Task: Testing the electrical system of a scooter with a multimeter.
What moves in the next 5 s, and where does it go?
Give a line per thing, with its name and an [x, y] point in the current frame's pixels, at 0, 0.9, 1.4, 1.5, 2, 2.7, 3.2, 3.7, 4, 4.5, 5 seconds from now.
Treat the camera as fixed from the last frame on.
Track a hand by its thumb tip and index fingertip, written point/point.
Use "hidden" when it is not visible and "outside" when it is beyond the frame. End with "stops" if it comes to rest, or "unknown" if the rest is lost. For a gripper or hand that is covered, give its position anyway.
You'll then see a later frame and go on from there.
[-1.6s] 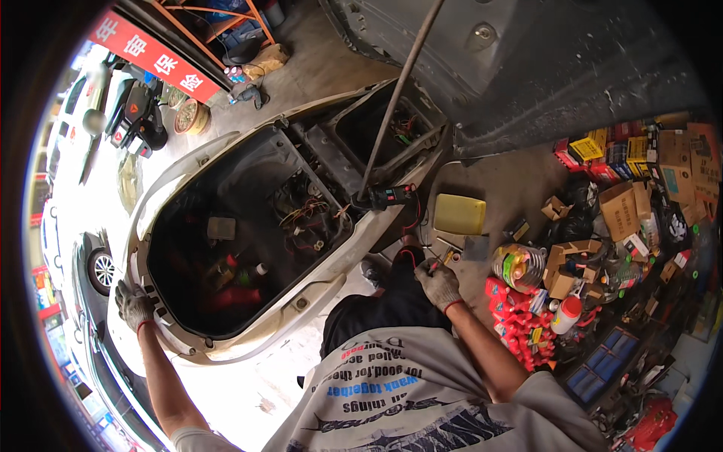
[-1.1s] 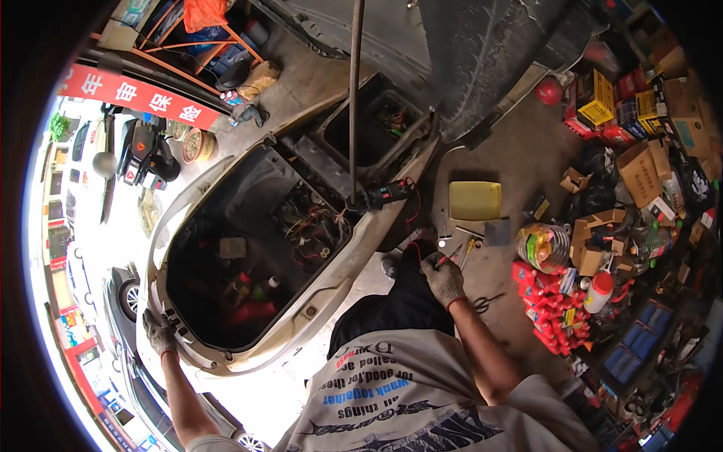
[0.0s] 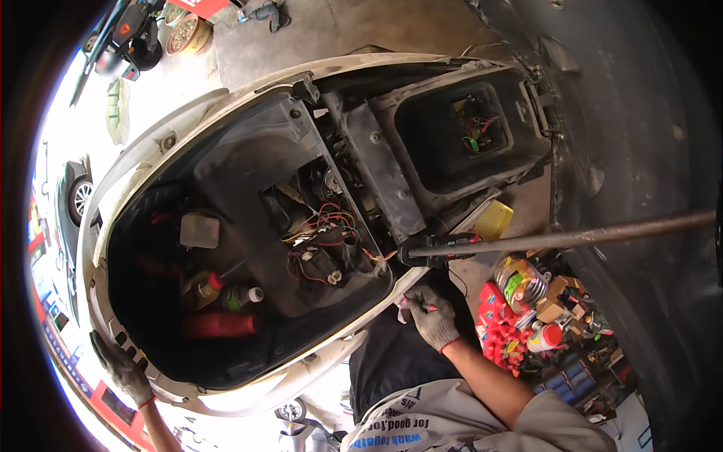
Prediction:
red and black multimeter test probes: [420, 303] [422, 303] [420, 303] [419, 302] [417, 294] [446, 291] [483, 311] [478, 312] [481, 316] [489, 308] [503, 310]
left hand: [111, 346]/[96, 332] [109, 348]/[96, 336] [109, 349]/[96, 337] [108, 350]/[96, 336] [109, 343]/[97, 331] [112, 327]/[93, 315] [110, 320]/[96, 307] [108, 316]/[98, 304] [109, 314]/[99, 302] [109, 311]/[99, 300] [134, 287]/[120, 275]
right hand: [409, 299]/[412, 299] [407, 299]/[413, 293] [407, 298]/[413, 294] [407, 297]/[412, 293] [406, 290]/[411, 284] [434, 293]/[434, 291] [494, 301]/[493, 302] [485, 302]/[487, 303] [492, 304]/[488, 305] [496, 298]/[492, 300] [512, 300]/[509, 300]

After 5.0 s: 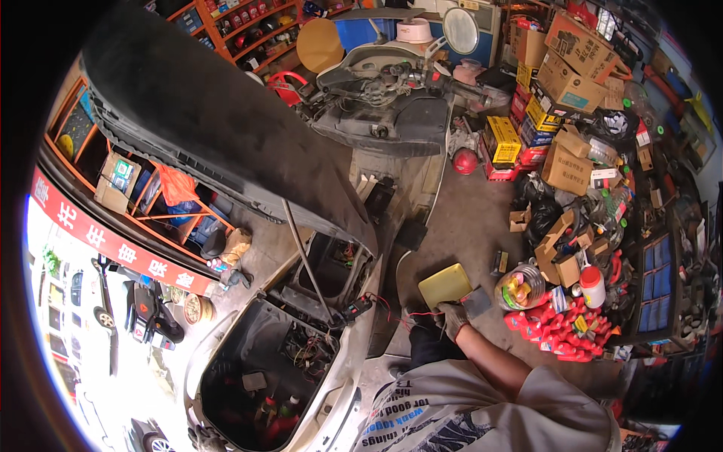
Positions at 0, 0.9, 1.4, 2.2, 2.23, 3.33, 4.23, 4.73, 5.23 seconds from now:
red and black multimeter test probes: [442, 313] [425, 256] [417, 251] stops
left hand: [222, 423]/[211, 419] [312, 401]/[297, 397] [317, 400]/[311, 398] [312, 401]/[304, 399] [312, 401]/[304, 399] [308, 394]/[298, 393] [310, 389]/[298, 386] [309, 396]/[296, 393] [309, 402]/[296, 400]
right hand: [437, 303]/[436, 305] [418, 248]/[419, 250] [409, 246]/[409, 249] stops

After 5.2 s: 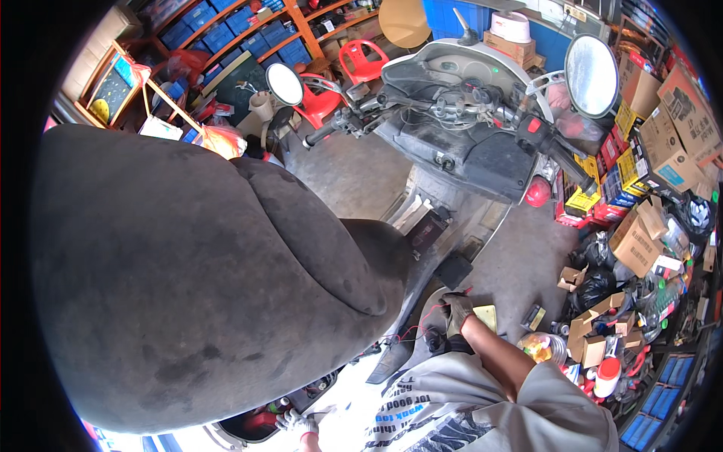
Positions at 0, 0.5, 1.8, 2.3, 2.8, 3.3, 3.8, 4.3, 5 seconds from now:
red and black multimeter test probes: [452, 301] [452, 301] [454, 302] [455, 302] [457, 302] [455, 301] [454, 300] [457, 297] [456, 229]
right hand: [443, 295]/[444, 296] [442, 296]/[443, 298] [444, 297]/[445, 297] [445, 296]/[445, 298] [446, 298]/[446, 300] [444, 297]/[443, 299] [442, 296]/[442, 299] [449, 289]/[446, 293] [449, 214]/[449, 215]

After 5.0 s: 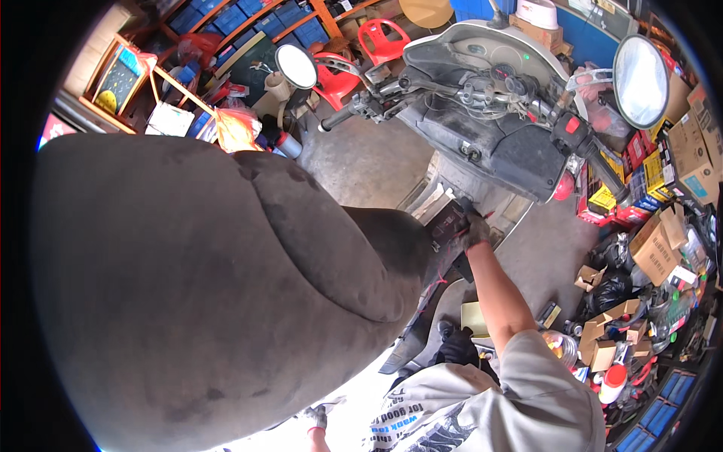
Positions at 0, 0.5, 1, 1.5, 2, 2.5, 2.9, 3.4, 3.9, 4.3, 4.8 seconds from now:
red and black multimeter test probes: [474, 224] [454, 189] [448, 187] [452, 187] [452, 207] [468, 300] [470, 304] [471, 305] [465, 300] [467, 302] [471, 303]
left hand: [325, 408]/[303, 398] [305, 408]/[286, 398] [298, 406]/[281, 398] [296, 401]/[280, 394] [299, 400]/[285, 395] [323, 404]/[312, 401] stops
right hand: [467, 207]/[467, 209] [460, 174]/[461, 169] [459, 173]/[458, 170] [456, 174]/[458, 171] [451, 194]/[450, 193] [465, 286]/[465, 287] [464, 293]/[465, 295] [464, 296]/[463, 300] [457, 295]/[456, 297] [459, 298]/[457, 299] [463, 299]/[463, 302]

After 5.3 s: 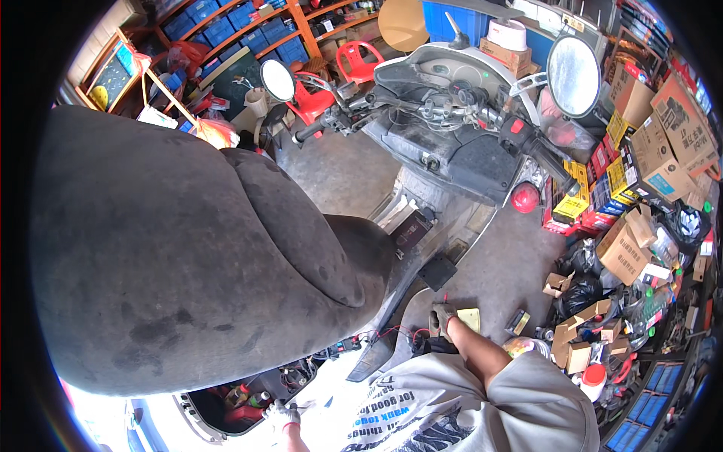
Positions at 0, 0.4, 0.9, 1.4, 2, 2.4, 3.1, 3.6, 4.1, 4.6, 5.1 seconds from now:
red and black multimeter test probes: [441, 310] [438, 309] [437, 307] [438, 310] [443, 302] [448, 291] [445, 291] [436, 300] [401, 312] [379, 315] [375, 330]
right hand: [433, 305]/[433, 309] [431, 304]/[430, 308] [429, 304]/[428, 307] [431, 304]/[431, 308] [434, 298]/[434, 301] [436, 291]/[440, 296] [435, 300]/[435, 298] [431, 309]/[434, 311] [398, 320]/[406, 314] [370, 317]/[378, 310] [374, 330]/[379, 327]

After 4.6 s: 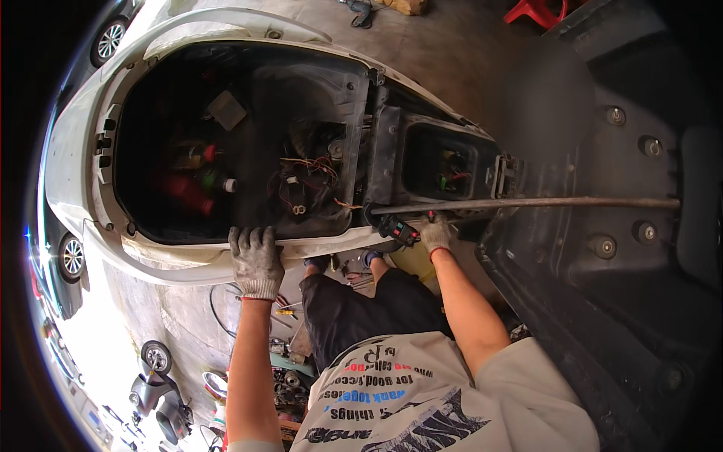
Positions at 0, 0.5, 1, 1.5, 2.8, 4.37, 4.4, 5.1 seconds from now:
red and black multimeter test probes: [430, 219] [408, 222] [404, 218] [402, 216] [396, 206] [387, 221] stops
right hand: [424, 213]/[432, 211] [410, 224]/[412, 222] [402, 222]/[400, 212] [403, 220]/[401, 217] [398, 212]/[400, 209] [383, 225]/[395, 220] stops

